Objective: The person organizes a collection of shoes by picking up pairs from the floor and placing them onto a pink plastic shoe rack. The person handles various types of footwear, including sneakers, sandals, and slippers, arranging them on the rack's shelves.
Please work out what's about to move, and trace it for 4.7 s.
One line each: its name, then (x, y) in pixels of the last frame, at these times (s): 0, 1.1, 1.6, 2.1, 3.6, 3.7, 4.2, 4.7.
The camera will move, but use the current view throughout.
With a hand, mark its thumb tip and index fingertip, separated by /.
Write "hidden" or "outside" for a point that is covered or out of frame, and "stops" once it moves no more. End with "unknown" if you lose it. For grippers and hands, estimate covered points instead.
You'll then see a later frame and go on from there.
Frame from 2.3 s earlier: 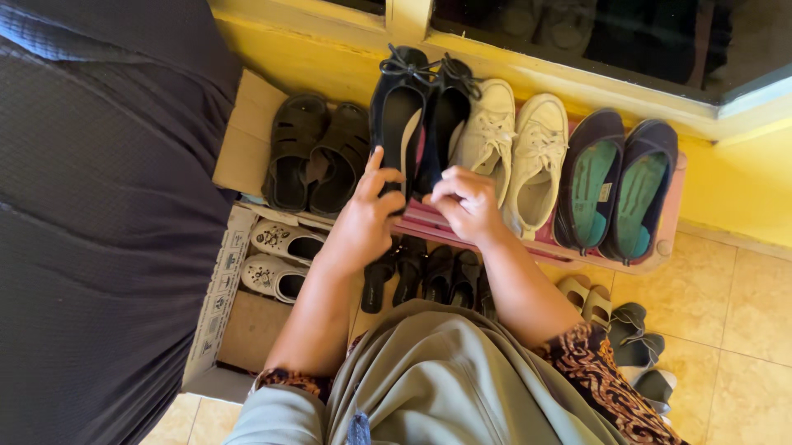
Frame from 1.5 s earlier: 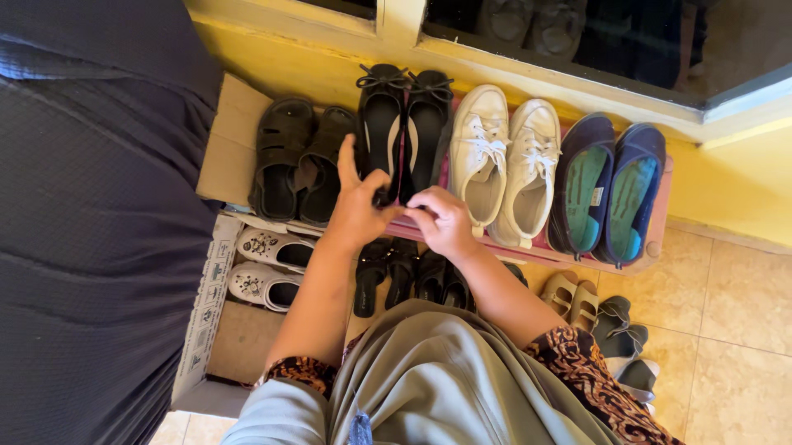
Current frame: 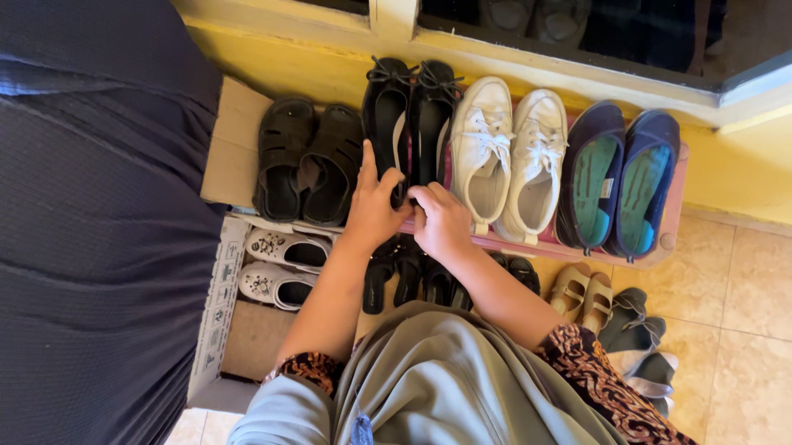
black ballet flat with bow (left shoe): (386, 127) outside stops
black ballet flat with bow (right shoe): (432, 127) (312, 7) stops
black knotted-strap sandal (left shoe): hidden hidden hidden (566, 194) (493, 196) (490, 194) (491, 195) (511, 167)
black knotted-strap sandal (right shoe): (522, 274) (522, 274) (522, 274) hidden (532, 191) (530, 189) (525, 195) (555, 169)
left hand: (407, 198)/(401, 174) (409, 212)/(384, 139) (411, 210)/(401, 146) (518, 198)/(541, 173) (512, 228)/(486, 210) (509, 227)/(483, 211) (507, 223)/(486, 212) (526, 215)/(506, 193)
right hand: (419, 206)/(410, 193) (417, 219)/(408, 164) (414, 212)/(403, 158) (571, 149)/(581, 138) (530, 221)/(540, 209) (529, 223)/(538, 210) (532, 220)/(538, 217) (558, 214)/(572, 195)

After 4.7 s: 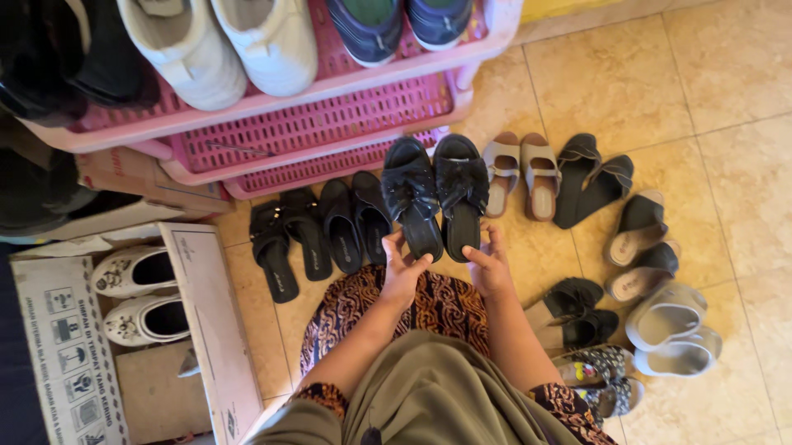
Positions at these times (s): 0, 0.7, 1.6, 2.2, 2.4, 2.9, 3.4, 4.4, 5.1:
black knotted-strap sandal (left shoe): (412, 198) hidden (373, 95) (380, 95) (383, 95) (391, 95) stops
black knotted-strap sandal (right shoe): (460, 195) hidden (397, 79) (413, 85) (418, 87) (433, 93) stops
black wide-band mule (left shoe): (340, 225) (340, 225) (340, 225) (340, 225) (340, 225) (340, 225) (361, 232) (342, 157) (320, 126)
black wide-band mule (right shoe): (372, 218) (372, 218) (372, 218) (372, 218) (372, 218) (372, 218) (384, 226) (374, 153) (344, 119)
left hand: (429, 257)/(407, 232) (387, 156)/(378, 142) (372, 118)/(355, 109) (407, 201)/(401, 177) (404, 210)/(395, 189) (354, 229)/(339, 215) (366, 259)/(341, 251) (354, 220)/(320, 190) (315, 120)/(300, 100)
right hand: (464, 252)/(479, 227) (436, 144)/(440, 129) (415, 99)/(424, 82) (410, 168)/(408, 166) (405, 185)/(404, 184) (374, 225)/(380, 218) (379, 245)/(394, 238) (387, 207)/(390, 187) (360, 104)/(369, 95)

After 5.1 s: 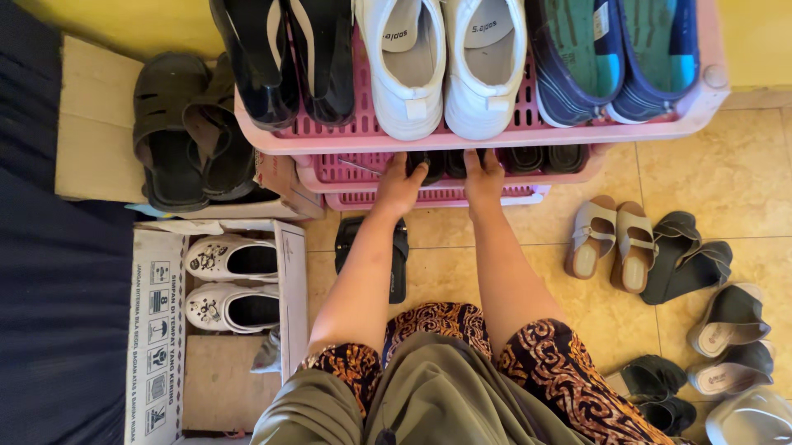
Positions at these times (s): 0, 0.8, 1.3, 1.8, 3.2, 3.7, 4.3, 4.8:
black wide-band mule (left shoe): (422, 166) (447, 137) stops
black wide-band mule (right shoe): (458, 164) (480, 132) stops
beige buckle sandal (left shoe): (592, 237) (592, 237) (592, 237) (592, 237) (563, 258) (411, 233) (355, 198) (352, 180)
beige buckle sandal (right shoe): (632, 247) (632, 247) (632, 247) (684, 186) (626, 255) (470, 233) (393, 198) (393, 179)
left hand: (424, 164)/(406, 143) (527, 201)/(524, 168) (662, 248)/(674, 231) (632, 226)/(637, 204) (552, 297)/(521, 265) (424, 273)/(396, 244) (368, 205)/(342, 182) (366, 181)/(335, 159)
right hand: (469, 148)/(475, 136) (536, 178)/(534, 170) (665, 225)/(662, 221) (669, 224)/(684, 219) (591, 296)/(610, 268) (457, 270)/(487, 242) (396, 194)/(423, 179) (404, 168)/(410, 164)

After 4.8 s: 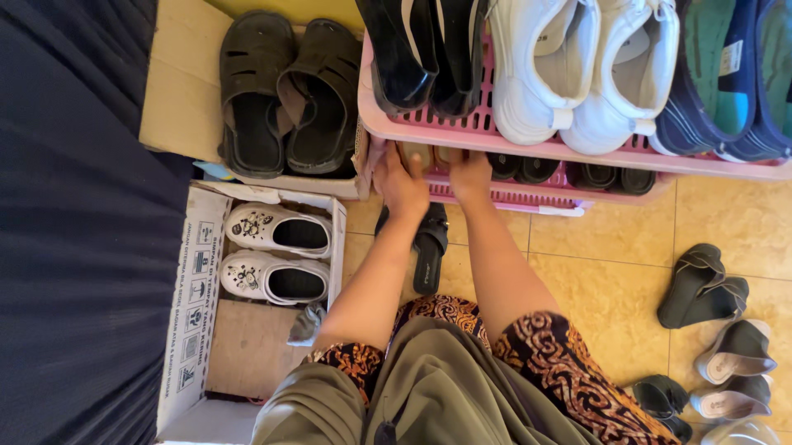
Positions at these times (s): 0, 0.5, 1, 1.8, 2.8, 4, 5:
beige buckle sandal (left shoe): (415, 158) (425, 132) (407, 93) stops
beige buckle sandal (right shoe): (450, 157) (462, 132) (407, 145) stops
black slide with tan sole (left shoe): (735, 350) (735, 350) (735, 350) (735, 350) (782, 218) (638, 203) (534, 153)
black slide with tan sole (right shoe): (731, 398) (731, 398) (731, 398) (731, 398) outside (696, 222) (581, 151)
left hand: (419, 159)/(389, 137) (435, 144)/(397, 111) (476, 158)/(452, 125) (740, 248)/(753, 235) (725, 236)/(703, 214) (590, 239)/(572, 218) (505, 144)/(493, 140)
right hand: (455, 147)/(458, 143) (449, 132)/(465, 114) (485, 142)/(495, 125) (746, 237)/(746, 235) (718, 264)/(721, 275) (610, 256)/(631, 235) (539, 154)/(544, 147)

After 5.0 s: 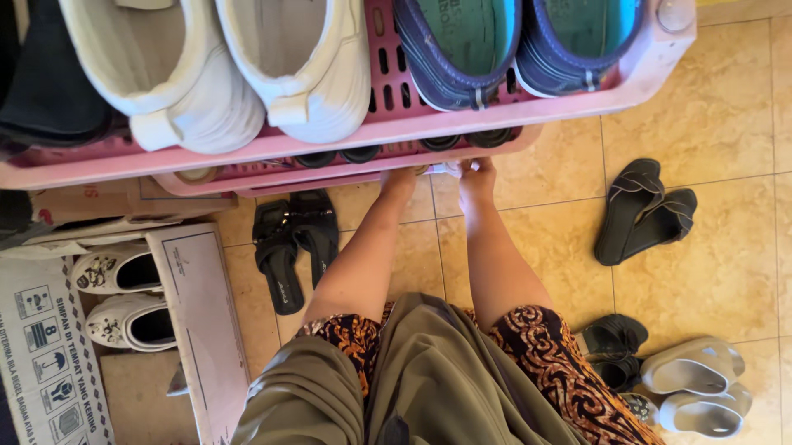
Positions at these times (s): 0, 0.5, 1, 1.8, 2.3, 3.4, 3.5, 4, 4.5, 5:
black slide with tan sole (left shoe): (415, 169) (400, 178) (385, 188) stops
black slide with tan sole (right shoe): (468, 166) (441, 175) (415, 185) stops
black flat sandal with white stitching (left shoe): (625, 208) (625, 208) (625, 208) (661, 174) (600, 222) (286, 251) (283, 243) (280, 205) (254, 193) (254, 193)
black flat sandal with white stitching (right shoe): (660, 222) (660, 222) (660, 222) (689, 197) (643, 247) (346, 242) (336, 235) (332, 205) (332, 182) (332, 182)
black studded sandal (left shoe): (276, 256) (276, 256) (276, 256) (276, 256) (276, 256) (276, 256) (276, 256) (276, 256) (276, 256) (224, 251)
black studded sandal (right shoe): (317, 235) (317, 235) (317, 235) (317, 235) (317, 235) (317, 235) (317, 235) (317, 235) (317, 235) (226, 255)
left hand: (412, 146)/(401, 140) (411, 158)/(403, 144) (557, 228)/(564, 210) (614, 225)/(598, 197) (559, 264)/(553, 237) (320, 256)/(303, 235) (314, 239)/(293, 219) (309, 170)/(302, 158) (318, 215)/(297, 192) (262, 271)/(231, 262)
right hand: (457, 156)/(463, 145) (463, 157)/(468, 154) (575, 219)/(577, 214) (635, 224)/(647, 229) (593, 271)/(615, 267) (361, 240)/(371, 224) (351, 224)/(361, 208) (354, 168)/(370, 158) (351, 200)/(359, 191) (290, 268)/(311, 256)

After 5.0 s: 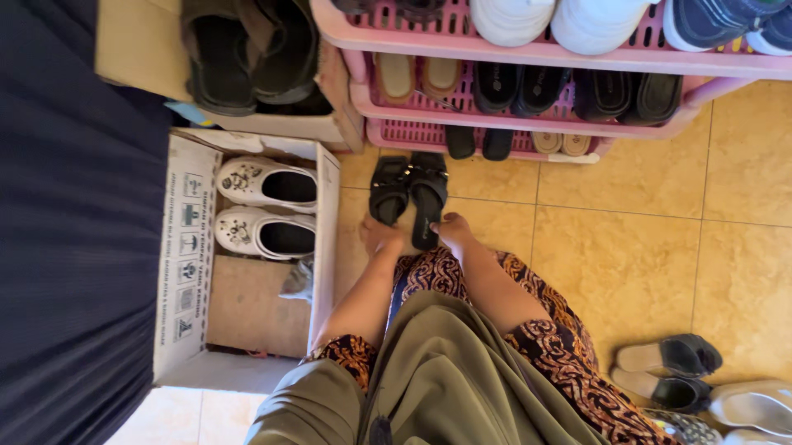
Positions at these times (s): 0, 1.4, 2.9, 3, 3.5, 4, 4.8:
black studded sandal (left shoe): (389, 198) (402, 188) (429, 158) (429, 157) (417, 153) (414, 158) (407, 167)
black studded sandal (right shoe): (427, 199) (445, 194) (445, 160) (444, 160) (454, 172) hidden hidden
left hand: (394, 223)/(365, 211) (399, 217)/(383, 197) (431, 166)/(417, 143) (430, 167)/(418, 143) (448, 164)/(448, 147) (427, 142)/(421, 138) (485, 188)/(486, 165)
right hand: (429, 223)/(443, 215) (449, 218)/(449, 200) (459, 136)/(470, 122) (461, 139)/(473, 125) (460, 148)/(478, 137) (492, 156)/(513, 152) (489, 171)/(496, 162)

